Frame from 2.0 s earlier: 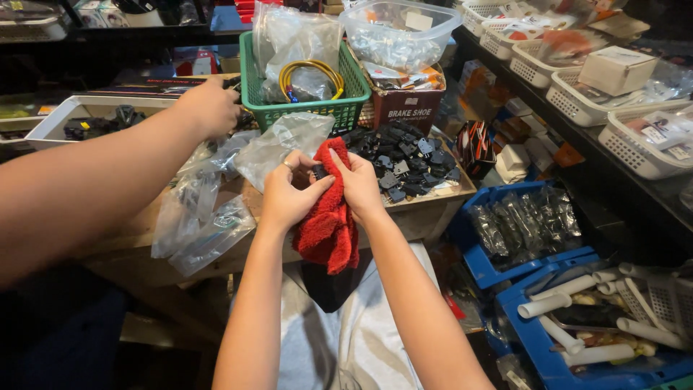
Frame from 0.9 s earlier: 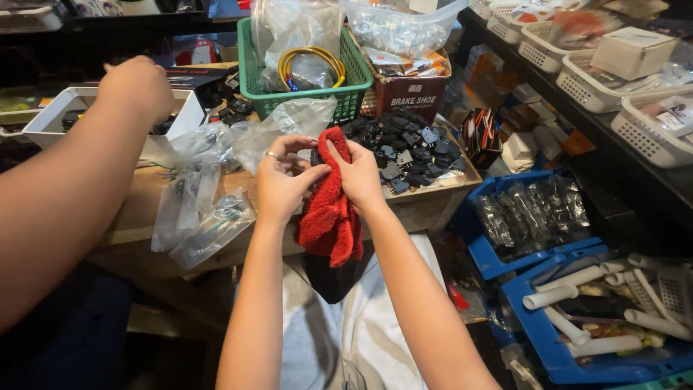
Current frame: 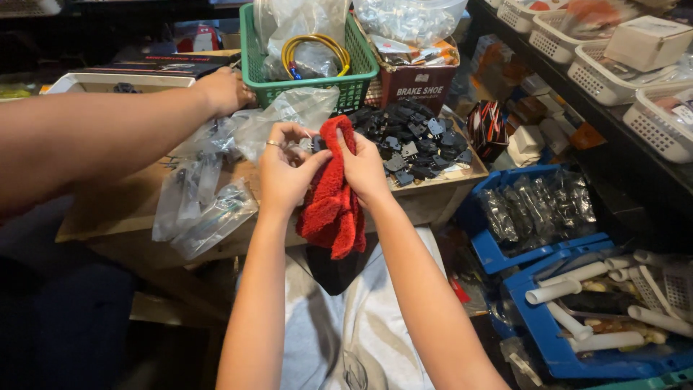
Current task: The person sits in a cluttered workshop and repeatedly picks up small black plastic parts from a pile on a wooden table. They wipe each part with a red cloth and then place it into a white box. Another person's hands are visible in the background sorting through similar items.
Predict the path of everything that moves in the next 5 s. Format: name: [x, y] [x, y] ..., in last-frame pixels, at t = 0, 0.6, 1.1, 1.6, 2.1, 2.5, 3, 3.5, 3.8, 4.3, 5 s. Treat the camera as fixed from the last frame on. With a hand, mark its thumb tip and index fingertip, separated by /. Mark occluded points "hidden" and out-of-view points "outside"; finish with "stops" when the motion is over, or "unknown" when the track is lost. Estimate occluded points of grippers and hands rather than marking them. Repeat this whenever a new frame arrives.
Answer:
red cloth: [334, 195] [335, 198] [337, 198] [472, 237] [453, 192] [454, 197] [484, 210] [353, 192] [324, 223] [319, 221] [315, 221]
small black plastic switch: [315, 143] [321, 147] [331, 143] [486, 159] hidden hidden hidden hidden hidden hidden hidden
left hand: [331, 152]/[306, 137] [333, 156]/[305, 134] [327, 149]/[290, 119] [304, 135]/[299, 123] [310, 140]/[303, 126] [309, 141]/[304, 126] [305, 142]/[306, 131] [278, 151]/[284, 145] [288, 156]/[286, 140] [295, 155]/[298, 145] [307, 158]/[309, 146]
right hand: [332, 130]/[326, 140] [327, 135]/[325, 138] [341, 131]/[339, 137] [494, 162]/[495, 161] [452, 133]/[465, 133] [475, 134]/[472, 142] [541, 153]/[520, 160] [381, 169]/[380, 167] [316, 171]/[321, 181] [314, 176]/[322, 184] [316, 173]/[326, 184]

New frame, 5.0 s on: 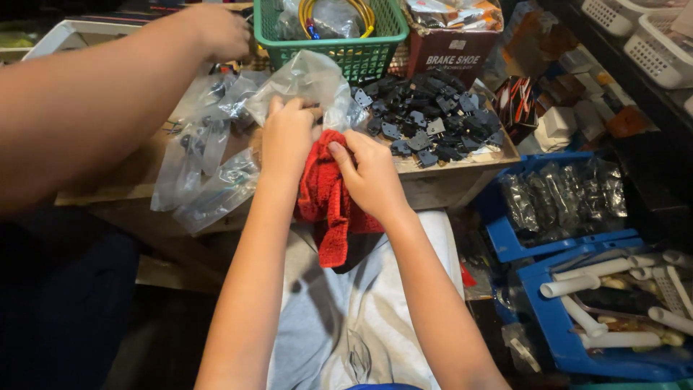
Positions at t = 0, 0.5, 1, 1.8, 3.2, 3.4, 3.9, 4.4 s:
red cloth: [328, 197] [332, 196] [338, 195] [352, 183] [353, 188] [352, 187] [353, 191] [360, 187]
small black plastic switch: hidden [315, 114] [317, 114] [332, 106] [341, 115] [340, 112] [340, 124] [347, 123]
left hand: [321, 127]/[323, 113] [322, 127]/[316, 108] [330, 134]/[318, 106] [341, 122]/[322, 95] [346, 140]/[354, 102] [344, 138]/[347, 96] [341, 134]/[339, 113] [354, 136]/[342, 112]
right hand: [332, 144]/[342, 158] [338, 139]/[343, 154] [346, 135]/[347, 150] [389, 124]/[370, 137] [339, 123]/[346, 110] [338, 121]/[346, 109] [348, 116]/[342, 127] [359, 111]/[348, 115]

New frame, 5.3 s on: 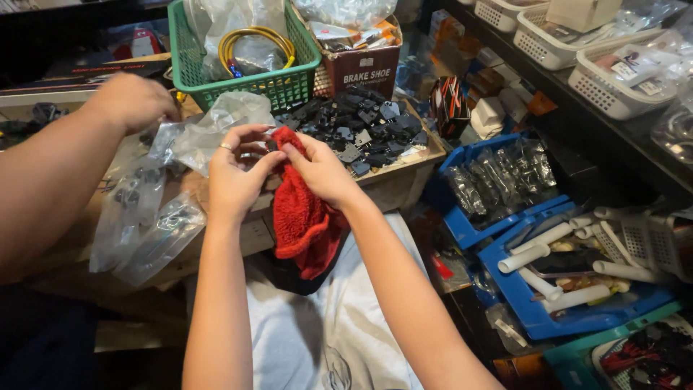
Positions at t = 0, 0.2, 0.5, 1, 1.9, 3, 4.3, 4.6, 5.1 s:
left hand: [289, 153]/[269, 129] [286, 151]/[273, 139] [282, 150]/[274, 140] [275, 145]/[266, 127] [274, 144]/[274, 128] [286, 150]/[272, 130] [273, 140]/[269, 121] [271, 138]/[269, 120] [265, 137]/[263, 115]
right hand: [280, 143]/[269, 140] [281, 149]/[268, 140] [289, 131]/[273, 141] [287, 123]/[284, 142] [271, 132]/[267, 138] [284, 128]/[278, 154] [276, 129]/[274, 143] [274, 132]/[273, 143] [266, 146]/[267, 144]

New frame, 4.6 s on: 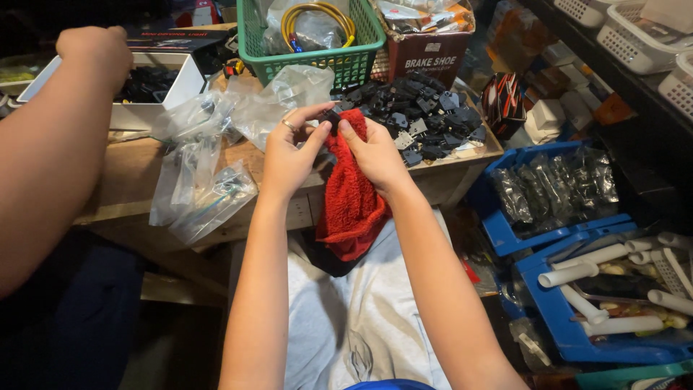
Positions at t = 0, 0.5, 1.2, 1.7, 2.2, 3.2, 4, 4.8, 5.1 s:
red cloth: [351, 193] [350, 193] [349, 196] [351, 190] [350, 190] [340, 190] [346, 194] [349, 229] [350, 230]
left hand: [331, 123]/[331, 104] [325, 121]/[326, 98] [331, 123]/[320, 103] [339, 137]/[334, 111] [333, 139]/[330, 115] [326, 135]/[331, 110] [323, 132]/[337, 107] [397, 86]/[415, 69] [393, 85]/[404, 76]
right hand: [335, 117]/[331, 128] [325, 130]/[324, 129] [326, 144]/[325, 132] [341, 118]/[336, 122] [326, 135]/[333, 124] [337, 122]/[332, 131] [335, 127]/[351, 132] [323, 148]/[332, 141] [324, 149]/[330, 145]

